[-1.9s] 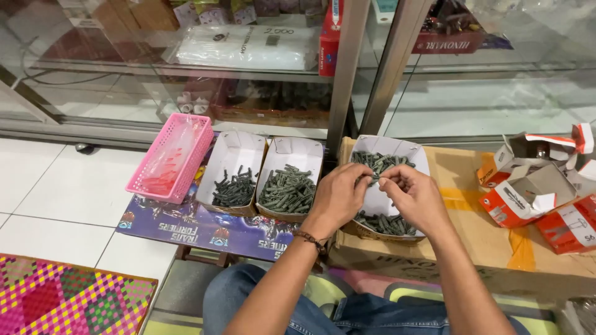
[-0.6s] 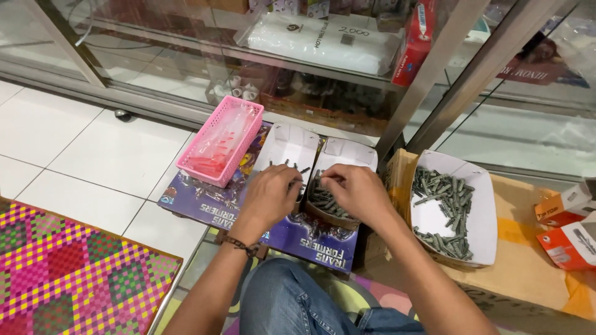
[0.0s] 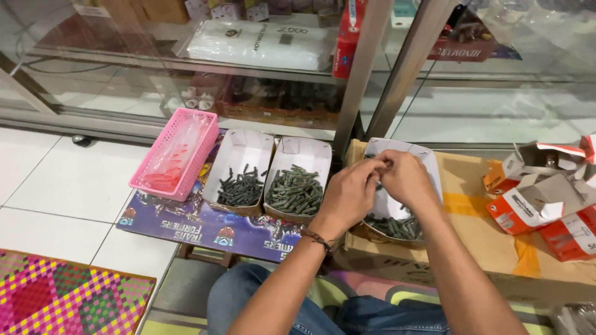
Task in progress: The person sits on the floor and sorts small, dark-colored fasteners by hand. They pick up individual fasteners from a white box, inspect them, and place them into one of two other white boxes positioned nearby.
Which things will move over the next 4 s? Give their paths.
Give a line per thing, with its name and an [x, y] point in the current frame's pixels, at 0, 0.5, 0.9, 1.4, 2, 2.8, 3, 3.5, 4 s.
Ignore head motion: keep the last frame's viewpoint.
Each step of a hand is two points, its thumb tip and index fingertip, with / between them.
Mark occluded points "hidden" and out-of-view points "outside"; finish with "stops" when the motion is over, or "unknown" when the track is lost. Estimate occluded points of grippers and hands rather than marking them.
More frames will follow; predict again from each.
left hand: [375, 178]/[385, 168] [376, 180]/[382, 167] [374, 180]/[378, 170] [370, 179]/[376, 171] [382, 180]/[384, 178] [378, 178]/[377, 178] stops
right hand: [382, 171]/[375, 173] [385, 183]/[380, 184] [384, 186]/[384, 191] [378, 197]/[379, 193] [390, 192]/[386, 185] [394, 184]/[386, 187] [396, 187]/[387, 192] [398, 189]/[391, 186] [398, 188]/[392, 184]

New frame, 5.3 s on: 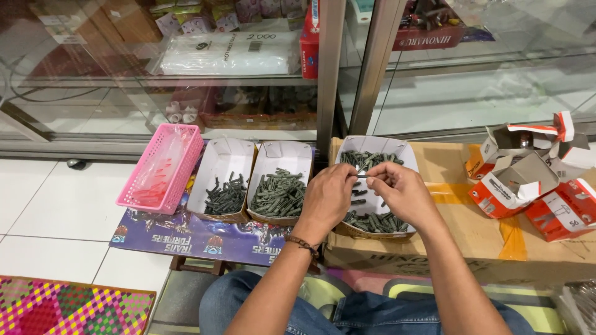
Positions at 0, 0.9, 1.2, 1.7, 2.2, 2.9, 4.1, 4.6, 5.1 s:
dark gray wall plug: [361, 176] [363, 178] [361, 177] [354, 173] [271, 179] [209, 195] hidden hidden hidden
left hand: [354, 178]/[354, 175] [354, 180]/[355, 176] [352, 179]/[354, 176] [345, 173]/[350, 173] [260, 186]/[262, 183] [203, 204]/[202, 199] [343, 181]/[352, 184] [347, 179]/[351, 178] [351, 181]/[349, 168]
right hand: [371, 185]/[367, 178] [373, 188]/[368, 181] [371, 186]/[367, 180] [363, 176]/[359, 176] [281, 182]/[279, 181] [219, 200]/[218, 199] [357, 194]/[353, 190] [361, 206]/[357, 200] [363, 178]/[362, 164]

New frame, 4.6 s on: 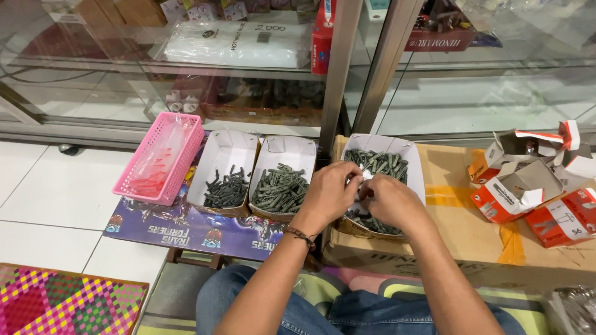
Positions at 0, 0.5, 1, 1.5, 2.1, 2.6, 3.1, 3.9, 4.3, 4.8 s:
gray-green wall plug: hidden [366, 169] [366, 172] [364, 171] [363, 173] [366, 171] [362, 172] [348, 165] [289, 178] hidden
left hand: [357, 177]/[361, 176] [362, 179]/[360, 166] [358, 175]/[359, 173] [353, 170]/[356, 168] [352, 170]/[356, 171] [356, 169]/[355, 176] [355, 175]/[355, 170] [339, 172]/[341, 168] [279, 189]/[283, 184] [287, 199]/[289, 194]
right hand: [370, 204]/[365, 198] [373, 177]/[372, 163] [376, 172]/[370, 171] [378, 172]/[370, 181] [377, 176]/[369, 182] [378, 172]/[371, 183] [374, 178]/[369, 172] [358, 171]/[354, 165] [303, 185]/[297, 182] [320, 168]/[314, 163]

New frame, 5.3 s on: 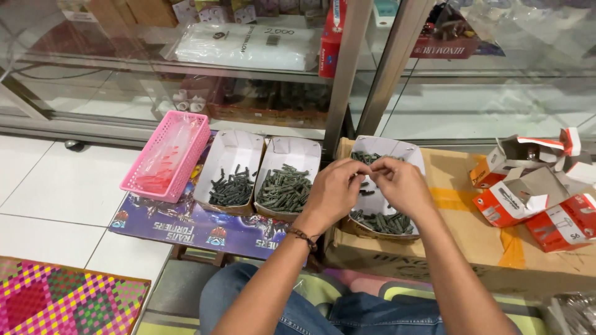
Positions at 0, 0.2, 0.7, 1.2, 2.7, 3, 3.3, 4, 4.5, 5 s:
gray-green wall plug: hidden hidden hidden [367, 174] [369, 177] [370, 178] [369, 179] [372, 177] [371, 175] [298, 177]
left hand: [360, 177]/[370, 173] [362, 180]/[372, 175] [358, 181]/[364, 173] [361, 175]/[364, 165] [359, 178]/[361, 174] [358, 180]/[361, 174] [359, 181]/[362, 175] [361, 174]/[362, 177] [360, 177]/[364, 174] [286, 187]/[292, 180]
right hand: [376, 179]/[371, 173] [375, 187]/[369, 185] [365, 200]/[368, 199] [380, 185]/[377, 178] [381, 185]/[378, 181] [380, 188]/[377, 182] [381, 189]/[378, 182] [383, 181]/[376, 186] [380, 181]/[377, 175] [313, 183]/[309, 177]

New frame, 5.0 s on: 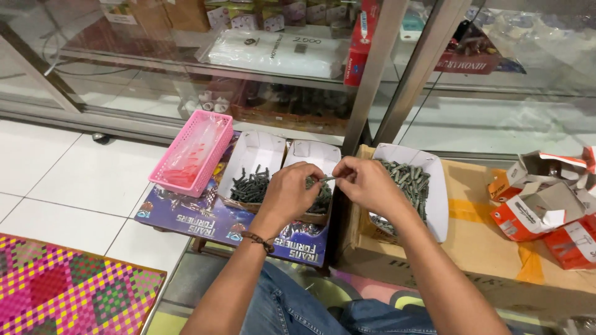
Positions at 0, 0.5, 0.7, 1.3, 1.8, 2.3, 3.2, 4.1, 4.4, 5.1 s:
gray-green wall plug: [328, 179] [295, 186] hidden hidden hidden hidden hidden hidden hidden hidden
left hand: [315, 187]/[322, 181] [282, 193]/[288, 186] [286, 191]/[292, 186] [384, 186]/[397, 184] [380, 187]/[388, 180] [384, 183]/[387, 173] [387, 180]/[386, 184] [388, 184]/[389, 180] stops
right hand: [342, 186]/[337, 179] [310, 194]/[303, 188] [315, 192]/[311, 187] [393, 186]/[390, 190] [397, 191]/[394, 195] [403, 193]/[395, 188] [410, 185]/[399, 197] [408, 196]/[403, 189] [408, 195]/[406, 187] [409, 193]/[402, 192]

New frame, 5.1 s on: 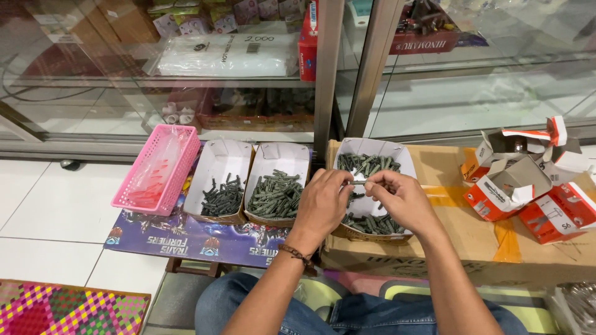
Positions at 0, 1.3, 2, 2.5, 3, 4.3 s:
gray-green wall plug: [358, 182] [359, 183] [335, 180] [264, 194] hidden hidden
left hand: [350, 187]/[350, 181] [351, 184]/[350, 182] [322, 182]/[324, 177] [253, 201]/[256, 195] [254, 196]/[258, 192] [344, 186]/[351, 179]
right hand: [371, 188]/[365, 188] [370, 188]/[366, 189] [348, 185]/[342, 182] [279, 197]/[275, 195] [284, 189]/[283, 186] [357, 200]/[355, 196]

